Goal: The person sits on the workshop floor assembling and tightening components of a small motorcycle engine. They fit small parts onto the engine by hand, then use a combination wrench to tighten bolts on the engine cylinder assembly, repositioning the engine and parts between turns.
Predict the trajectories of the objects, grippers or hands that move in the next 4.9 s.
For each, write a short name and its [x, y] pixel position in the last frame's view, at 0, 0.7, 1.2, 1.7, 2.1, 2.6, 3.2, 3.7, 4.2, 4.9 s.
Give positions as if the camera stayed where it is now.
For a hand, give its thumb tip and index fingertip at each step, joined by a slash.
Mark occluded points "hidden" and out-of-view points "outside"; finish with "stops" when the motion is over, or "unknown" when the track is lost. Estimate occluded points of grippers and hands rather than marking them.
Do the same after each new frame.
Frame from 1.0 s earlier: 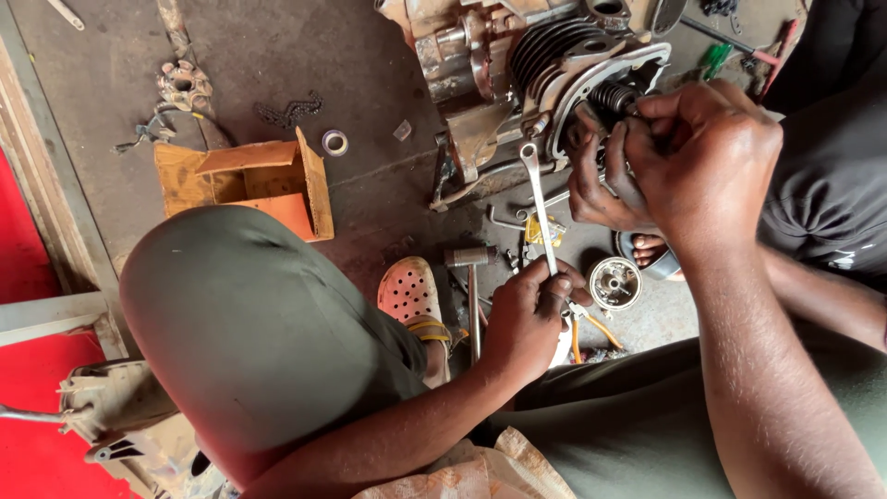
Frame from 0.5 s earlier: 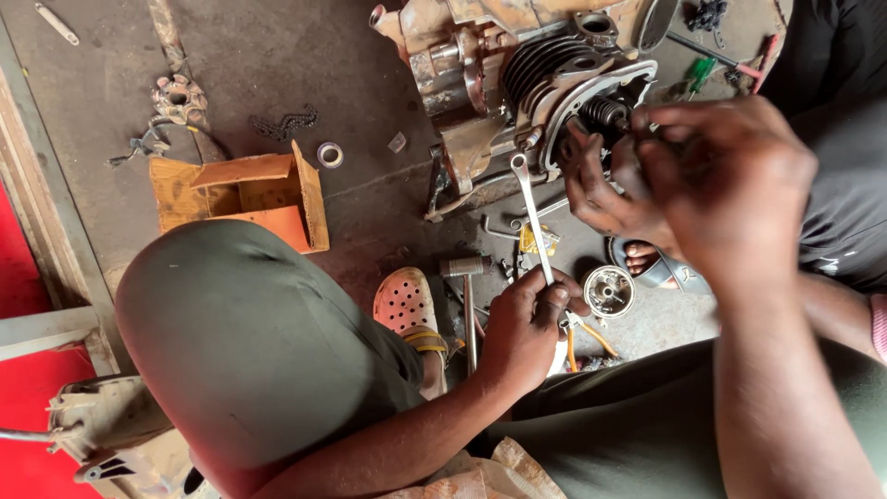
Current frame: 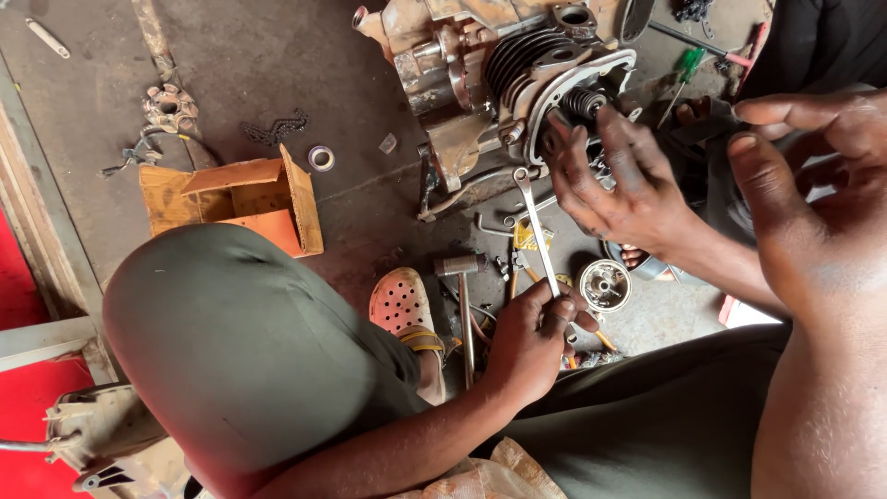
right hand: [749, 146]/[782, 132] [727, 157]/[742, 143] [714, 158]/[726, 139] [714, 157]/[726, 141] [709, 161]/[720, 147] [688, 161]/[707, 145] [608, 121]/[626, 113] [612, 120]/[633, 98] [610, 115]/[625, 102] [615, 105]/[628, 108]

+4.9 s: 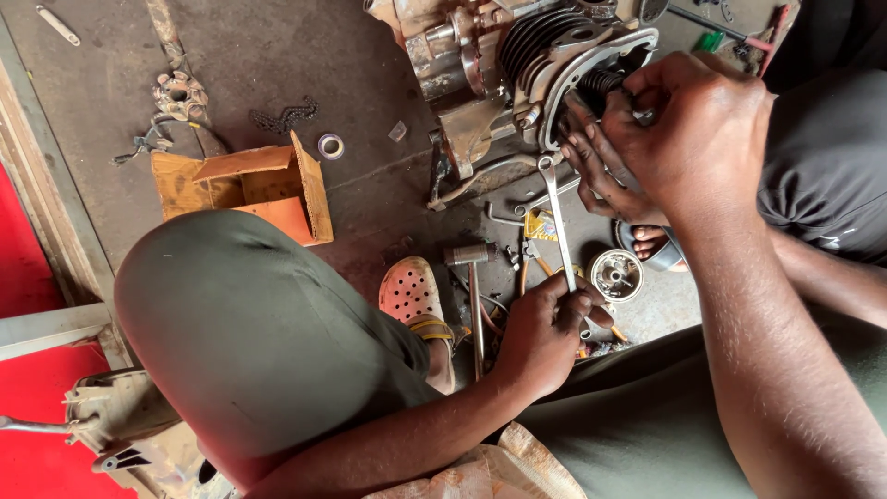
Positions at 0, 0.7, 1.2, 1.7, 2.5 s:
silver ring wrench: [564, 248] [565, 248] [565, 247] [599, 233] [599, 279]
left hand: [585, 297]/[599, 301] [587, 295]/[600, 300] [588, 297]/[602, 300] [605, 298]/[615, 305] [616, 324]/[621, 328]
right hand: [630, 91]/[643, 93] [626, 95]/[641, 93] [623, 98]/[640, 87] [690, 83]/[626, 112] [610, 275]/[609, 246]

